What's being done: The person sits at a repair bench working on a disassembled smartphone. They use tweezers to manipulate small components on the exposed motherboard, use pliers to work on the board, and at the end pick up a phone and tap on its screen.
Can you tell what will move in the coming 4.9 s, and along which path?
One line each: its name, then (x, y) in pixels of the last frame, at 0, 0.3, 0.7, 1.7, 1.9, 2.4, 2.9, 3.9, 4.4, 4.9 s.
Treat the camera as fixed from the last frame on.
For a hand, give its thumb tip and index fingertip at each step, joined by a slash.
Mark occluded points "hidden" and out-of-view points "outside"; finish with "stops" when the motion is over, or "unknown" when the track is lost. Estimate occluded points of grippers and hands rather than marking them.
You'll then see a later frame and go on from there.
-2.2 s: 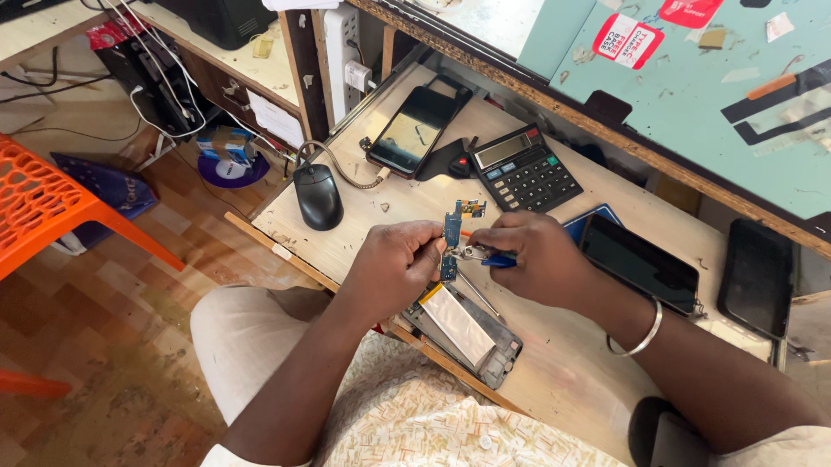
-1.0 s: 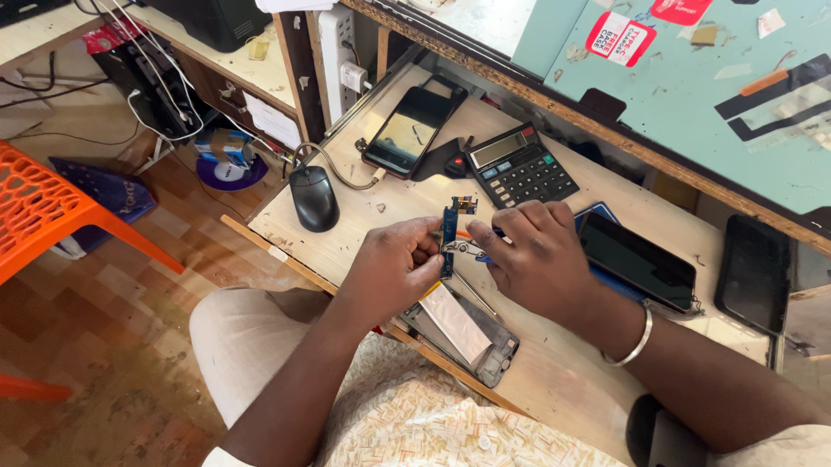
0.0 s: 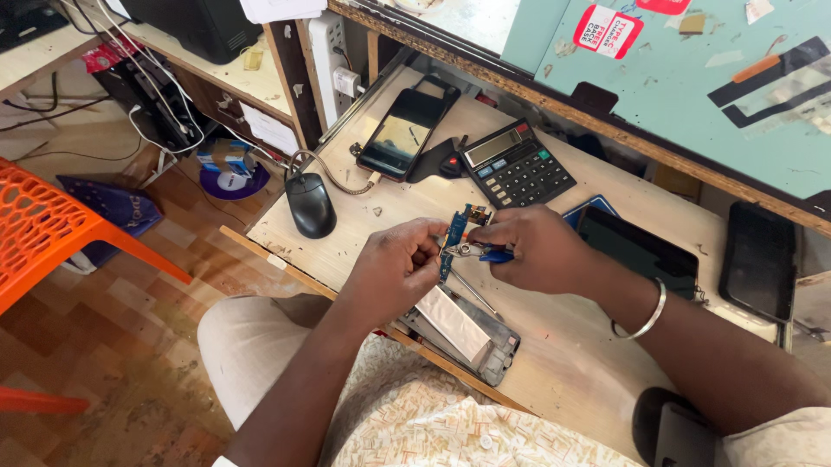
blue phone circuit board: (456, 233) (456, 233) (440, 227) (453, 231) (446, 226) (441, 224) (440, 224) (433, 230) (428, 228) (424, 225)
blue-handled pliers: (487, 253) (488, 250) (480, 253) (488, 250) (484, 250) (485, 243) (480, 248) (474, 247) (471, 247) (467, 250)
left hand: (435, 265)/(445, 231) (438, 265)/(447, 228) (436, 254)/(437, 235) (439, 258)/(441, 236) (436, 251)/(438, 234) (434, 249)/(434, 235) (435, 250)/(434, 236) (431, 252)/(428, 242) (425, 253)/(427, 238) (424, 248)/(421, 239)
right hand: (499, 267)/(472, 241) (496, 268)/(471, 239) (489, 263)/(465, 228) (501, 264)/(473, 237) (492, 262)/(468, 228) (494, 248)/(474, 215) (492, 253)/(472, 221) unknown

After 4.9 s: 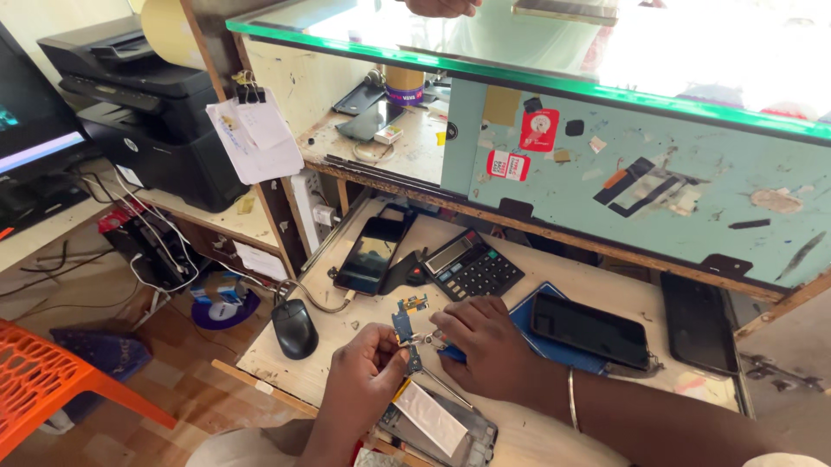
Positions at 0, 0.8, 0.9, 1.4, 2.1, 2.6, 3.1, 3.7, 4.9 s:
blue phone circuit board: (404, 330) (400, 334) (402, 335) (411, 334) (409, 331) (407, 331) (402, 328) (399, 351) (400, 339)
blue-handled pliers: (447, 348) (450, 373) (449, 382) (448, 372) (447, 376) (448, 375) (444, 373) (480, 326) (439, 349)
silver phone battery: (431, 416) (431, 416) (431, 416) (431, 416) (431, 416) (431, 416) (431, 416) (431, 416) (427, 366)
left hand: (406, 352)/(404, 344) (405, 355)/(398, 344) (406, 355)/(400, 344) (413, 353)/(399, 343) (411, 353)/(414, 339) (410, 357)/(409, 344) (407, 349)/(394, 332) (393, 345)/(387, 310) (391, 336)/(386, 338)
right hand: (451, 360)/(439, 321) (440, 384)/(433, 356) (444, 391)/(431, 362) (443, 385)/(424, 358) (444, 385)/(420, 362) (444, 387)/(417, 362) (446, 383)/(416, 357) (468, 298)/(451, 321) (462, 353)/(428, 356)

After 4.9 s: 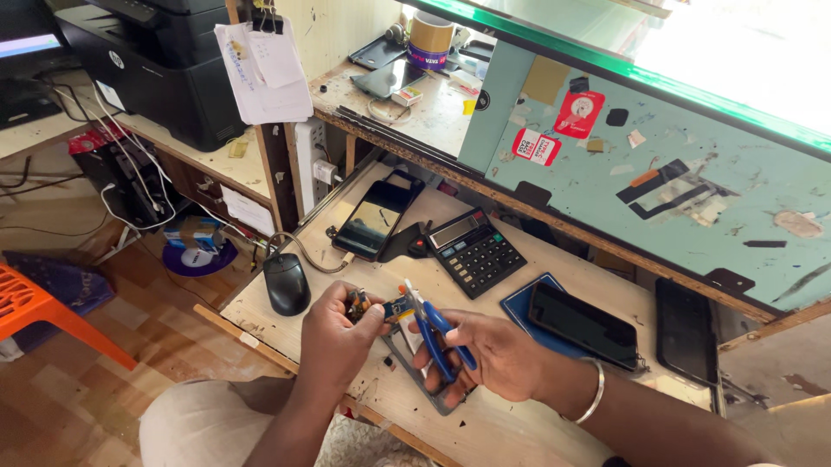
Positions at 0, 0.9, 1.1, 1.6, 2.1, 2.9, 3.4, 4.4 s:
blue phone circuit board: (388, 309) (398, 311) (398, 310) (400, 308) (399, 304) (360, 306) (383, 310) (395, 307)
blue-handled pliers: (430, 324) (433, 343) (434, 347) (432, 345) (436, 333) (404, 328) (425, 328) (433, 332)
silver phone battery: (418, 340) (433, 337) (433, 336) (433, 333) (425, 329) hidden hidden (442, 327)
left hand: (380, 305)/(374, 306) (387, 307)/(392, 300) (389, 306)/(394, 299) (391, 305)/(398, 297) (386, 308)/(392, 299) (356, 307)/(358, 297) (377, 310)/(377, 292) (386, 314)/(387, 300)
right hand: (454, 331)/(417, 330) (442, 386)/(448, 311) (440, 390)/(450, 314) (437, 387)/(450, 314) (450, 361)/(450, 318) (412, 357)/(424, 320) (421, 351)/(439, 314) (426, 356)/(440, 307)

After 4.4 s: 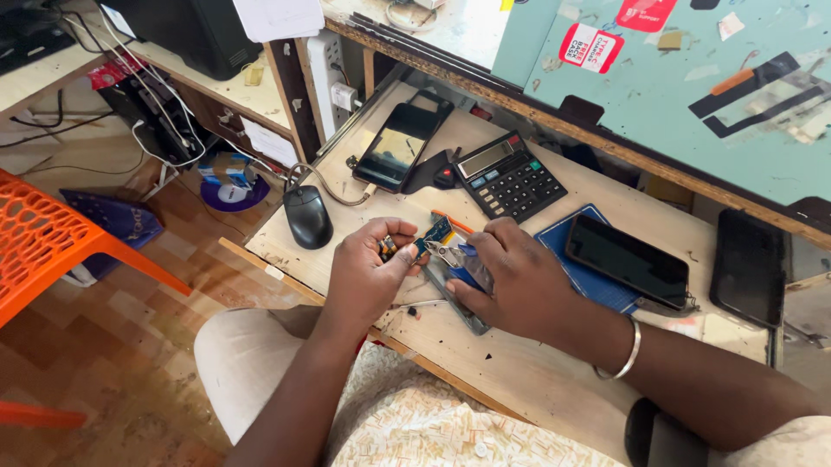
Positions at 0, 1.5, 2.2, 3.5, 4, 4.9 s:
blue phone circuit board: (422, 241) (422, 252) (399, 247) (419, 243) (422, 251) (419, 253)
blue-handled pliers: (461, 267) (459, 275) (444, 268) (473, 263) (466, 256) (460, 255)
silver phone battery: (470, 263) hidden hidden (459, 290) (461, 302) (458, 303)
left hand: (413, 249)/(414, 235) (412, 249)/(409, 230) (390, 249)/(381, 223) (404, 234)/(403, 234) (411, 236)/(413, 238) (410, 238)/(412, 239)
right hand: (454, 290)/(469, 241) (458, 304)/(470, 250) (440, 288)/(450, 252) (470, 283)/(468, 239) (473, 267)/(462, 234) (478, 254)/(453, 242)

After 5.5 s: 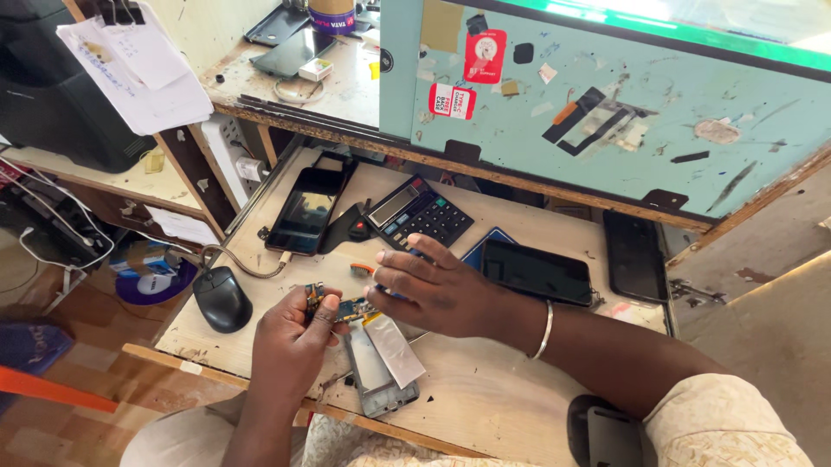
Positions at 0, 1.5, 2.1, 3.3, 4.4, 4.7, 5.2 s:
blue-handled pliers: hidden (380, 308) (386, 307) (401, 296) (391, 299) stops
left hand: (336, 297)/(342, 299) (344, 300)/(345, 304) (344, 302)/(346, 304) (358, 297)/(360, 299) (345, 295)/(340, 305) (350, 294)/(351, 298) (348, 293)/(351, 296)
right hand: (393, 298)/(370, 294) (392, 303)/(370, 288) (395, 311)/(372, 288) (406, 316)/(386, 287) (394, 316)/(371, 272) (403, 310)/(380, 272) (403, 313)/(381, 273)

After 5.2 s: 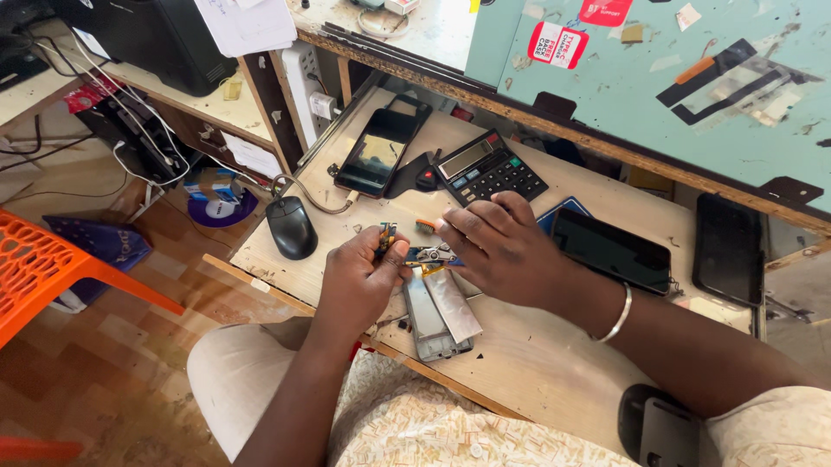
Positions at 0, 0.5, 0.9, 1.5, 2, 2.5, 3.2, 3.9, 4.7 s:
blue phone circuit board: (412, 256) (412, 256) (412, 256) (418, 260) (405, 259) (415, 258) (426, 257) (428, 261) (407, 260)
blue-handled pliers: (451, 258) (453, 260) (453, 257) (459, 261) (451, 262) (463, 246) (457, 249) (454, 254) (439, 255)
left hand: (404, 242)/(406, 246) (404, 244)/(404, 248) (403, 244)/(405, 249) (412, 252)/(410, 256) (399, 250)/(395, 254) (402, 250)/(398, 249) (419, 273)/(418, 251) (424, 270)/(412, 261) (404, 271)/(399, 264)
right hand: (455, 271)/(441, 227) (456, 276)/(448, 227) (454, 267)/(445, 228) (457, 278)/(447, 236) (444, 282)/(442, 244) (443, 261)/(448, 224) (440, 267)/(438, 246) (438, 265)/(442, 250) (426, 267)/(430, 252)

